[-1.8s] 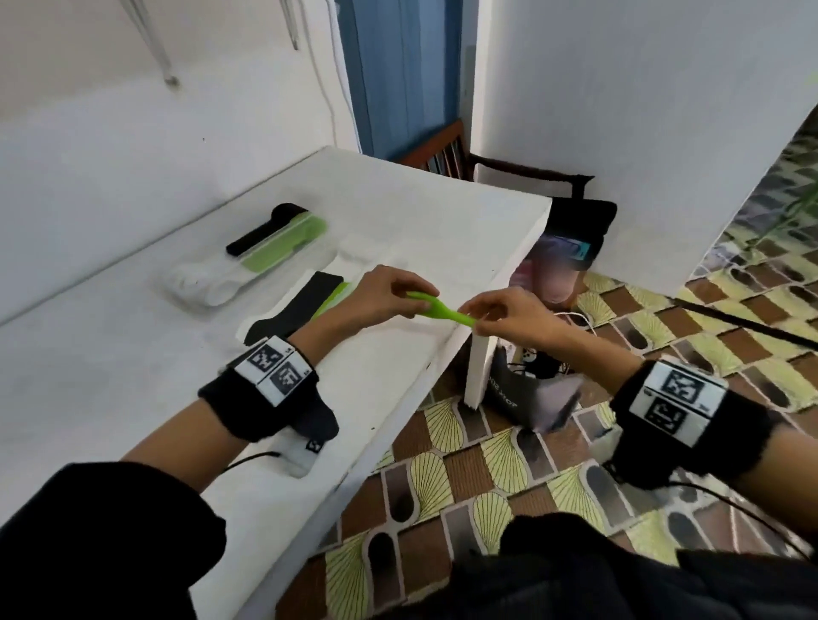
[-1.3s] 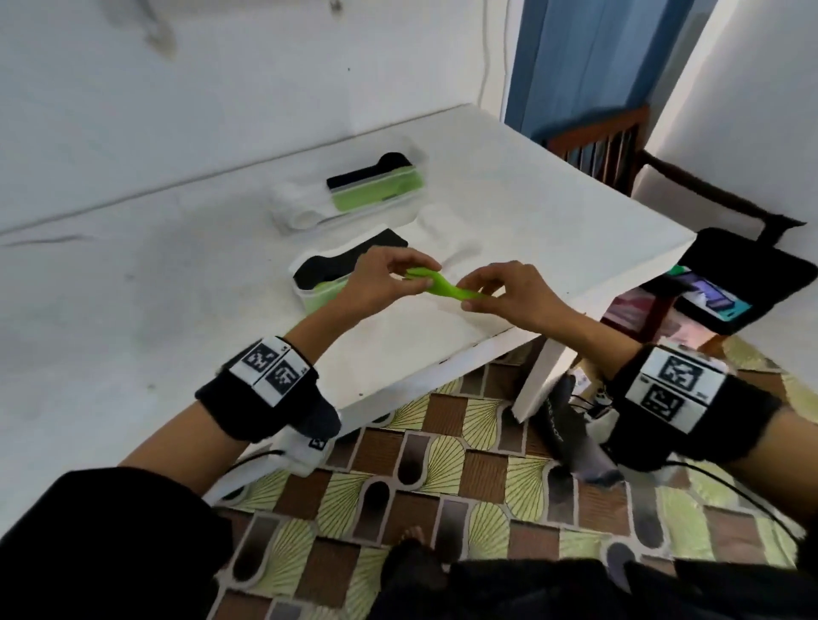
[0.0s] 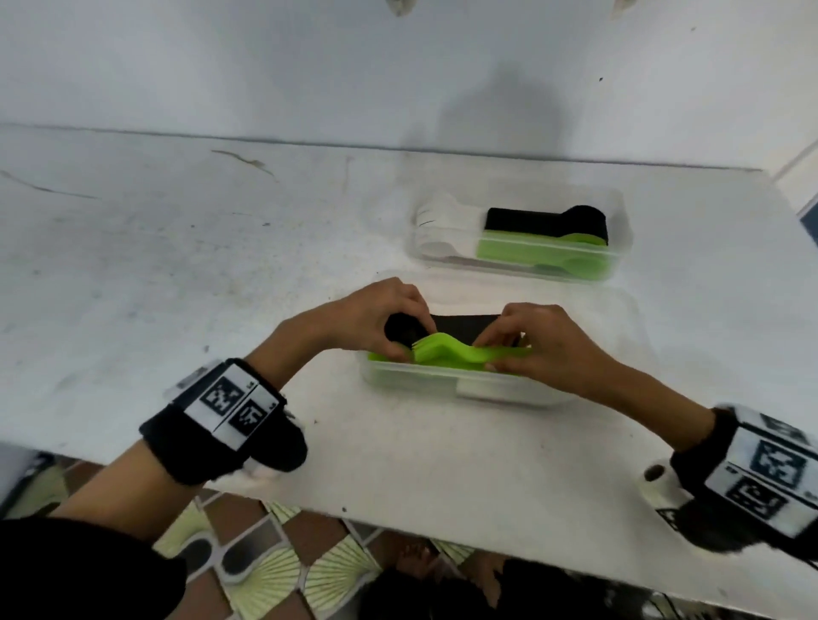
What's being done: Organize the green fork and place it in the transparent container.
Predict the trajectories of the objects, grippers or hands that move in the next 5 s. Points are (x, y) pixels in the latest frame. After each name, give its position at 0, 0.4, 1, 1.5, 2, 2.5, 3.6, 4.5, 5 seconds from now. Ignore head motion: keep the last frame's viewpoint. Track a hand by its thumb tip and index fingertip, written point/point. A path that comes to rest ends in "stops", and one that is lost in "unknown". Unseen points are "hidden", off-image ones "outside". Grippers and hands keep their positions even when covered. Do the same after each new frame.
green plastic fork: (468, 353) (471, 348) (445, 359) (421, 357) (426, 361) (449, 360) hidden hidden hidden
transparent cutlery container: (498, 352) (498, 352) (498, 352) (498, 352) (498, 352) (498, 352) (425, 297) (222, 291) (215, 299)
left hand: (414, 362)/(435, 339) (416, 359)/(437, 339) (409, 353)/(436, 339) (418, 360)/(435, 341) (418, 370)/(434, 337) (425, 300)/(434, 293) (314, 237)/(315, 220) (157, 230)/(171, 222) (318, 231)/(333, 235)
right hand: (484, 369)/(471, 348) (484, 374)/(469, 329) (465, 385)/(448, 360) (430, 373)/(420, 359) (438, 375)/(434, 365) (546, 306)/(535, 290) (539, 261)/(557, 225) (311, 259)/(339, 236) (490, 279)/(501, 257)

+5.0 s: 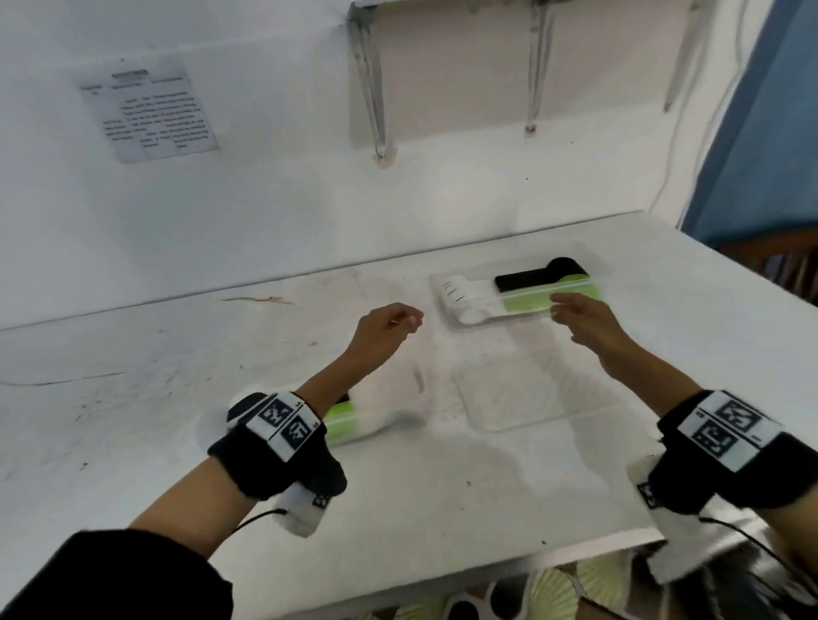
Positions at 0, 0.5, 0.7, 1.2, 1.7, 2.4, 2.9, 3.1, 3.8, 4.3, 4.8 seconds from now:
clear ribbed lid: (537, 387) (550, 378) (554, 378) (505, 325) (332, 310) (317, 383) (314, 385) (319, 381) (318, 380) (323, 379) (329, 379)
left hand: (412, 320)/(422, 320) (479, 362)/(455, 359) (492, 364)/(460, 362) (413, 320)/(385, 313) (195, 279)/(229, 285) (211, 389)/(230, 376) (213, 380)/(203, 389) (215, 374)/(220, 374) (210, 378)/(219, 369) (220, 372)/(232, 368) (231, 355)/(252, 377)
right hand: (551, 316)/(546, 300) (620, 374)/(622, 349) (622, 365)/(623, 341) (583, 299)/(592, 287) (425, 242)/(426, 257) (398, 346)/(415, 332) (382, 359)/(408, 334) (383, 360)/(406, 331) (380, 345)/(406, 322) (394, 339)/(411, 331) (408, 324)/(412, 337)

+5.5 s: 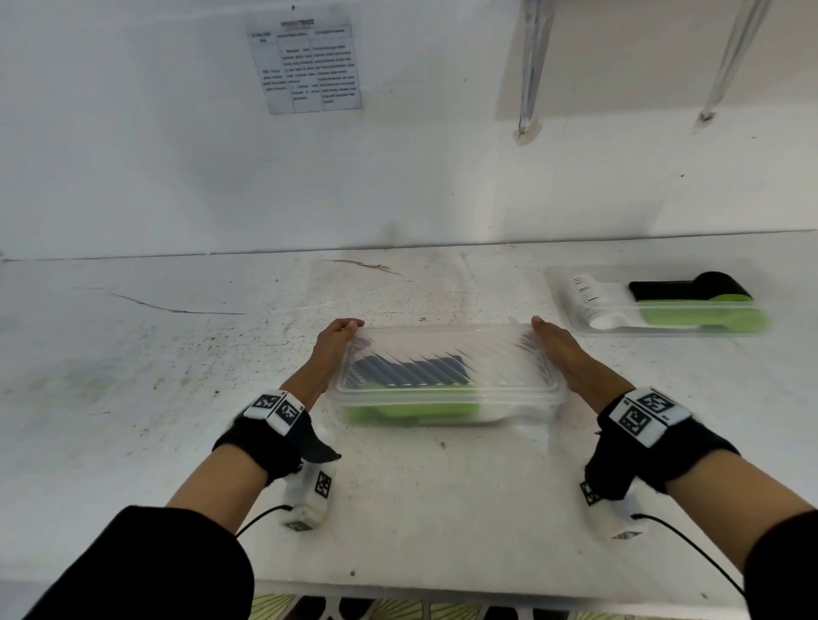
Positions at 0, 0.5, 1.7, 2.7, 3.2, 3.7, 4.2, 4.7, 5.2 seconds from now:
transparent cutlery container: (447, 387) (447, 387) (449, 386) (333, 353) (305, 312) (314, 270) (321, 263) (327, 257) (327, 257)
clear ribbed lid: (446, 359) (446, 359) (447, 358) (328, 325) (304, 290) (313, 250) (321, 245) (329, 238) (329, 238)
left hand: (355, 325)/(363, 322) (353, 322)/(354, 332) (359, 333)/(358, 324) (244, 319)/(243, 306) (241, 283)/(242, 272) (253, 242)/(254, 235) (264, 239)/(266, 229) (283, 232)/(283, 220) (449, 245)/(460, 237)
right hand: (535, 317)/(530, 333) (536, 316)/(526, 343) (527, 343)/(536, 325) (393, 310)/(402, 295) (354, 279)/(370, 271) (356, 241)/(373, 232) (362, 238)/(378, 229) (390, 235)/(398, 226) (592, 297)/(594, 274)

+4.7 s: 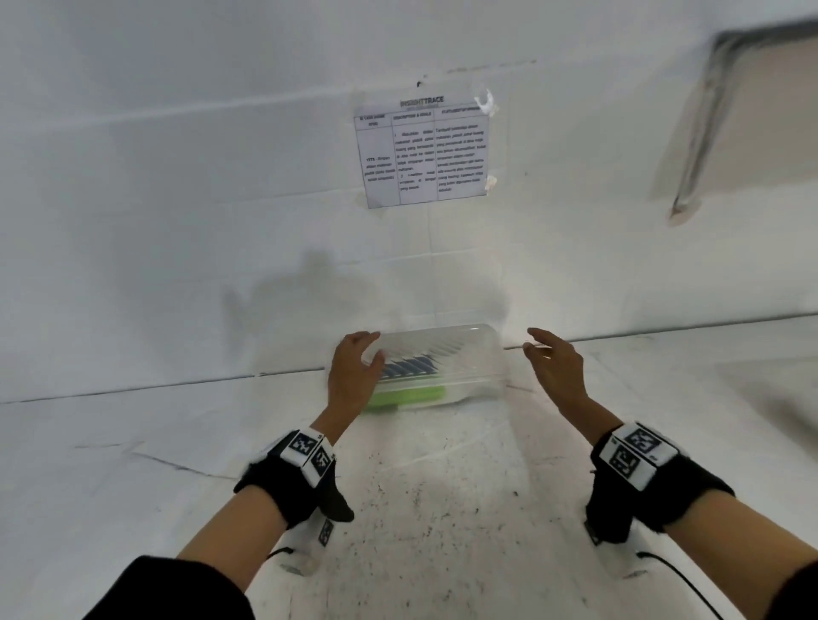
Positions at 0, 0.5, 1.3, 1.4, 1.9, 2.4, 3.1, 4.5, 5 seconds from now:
left hand: (381, 351)/(376, 333) (712, 386)/(725, 373) outside outside outside/(784, 352) (817, 377)/(782, 367) outside outside outside
right hand: (527, 344)/(529, 331) outside outside outside outside outside outside outside outside

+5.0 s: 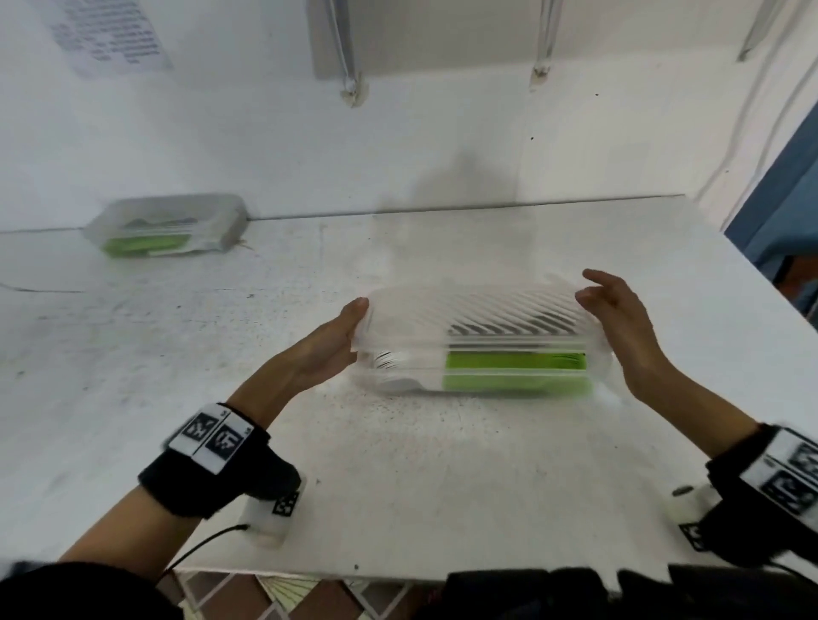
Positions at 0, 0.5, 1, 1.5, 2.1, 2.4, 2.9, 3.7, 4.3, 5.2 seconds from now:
transparent cutlery container: (479, 360) (479, 360) (479, 360) (478, 359) (446, 361) (318, 390) (37, 479) (62, 330) (121, 228) (141, 206)
clear ribbed lid: (476, 320) (479, 326) (477, 328) (478, 329) (440, 330) (307, 359) (20, 446) (62, 306) (132, 209) (152, 187)
left hand: (362, 302)/(386, 310) (395, 292)/(387, 284) (401, 298)/(395, 282) (402, 300)/(396, 281) (337, 327)/(334, 302) (172, 391)/(166, 359) outside outside (58, 195)/(62, 182) (93, 179)/(98, 169)
right hand: (578, 294)/(577, 273) (556, 296)/(573, 287) (566, 297)/(575, 290) (568, 300)/(575, 290) (520, 291)/(517, 274) (383, 297)/(379, 273) (129, 356)/(124, 327) (137, 261)/(139, 240) (193, 191)/(210, 181) (186, 177)/(218, 162)

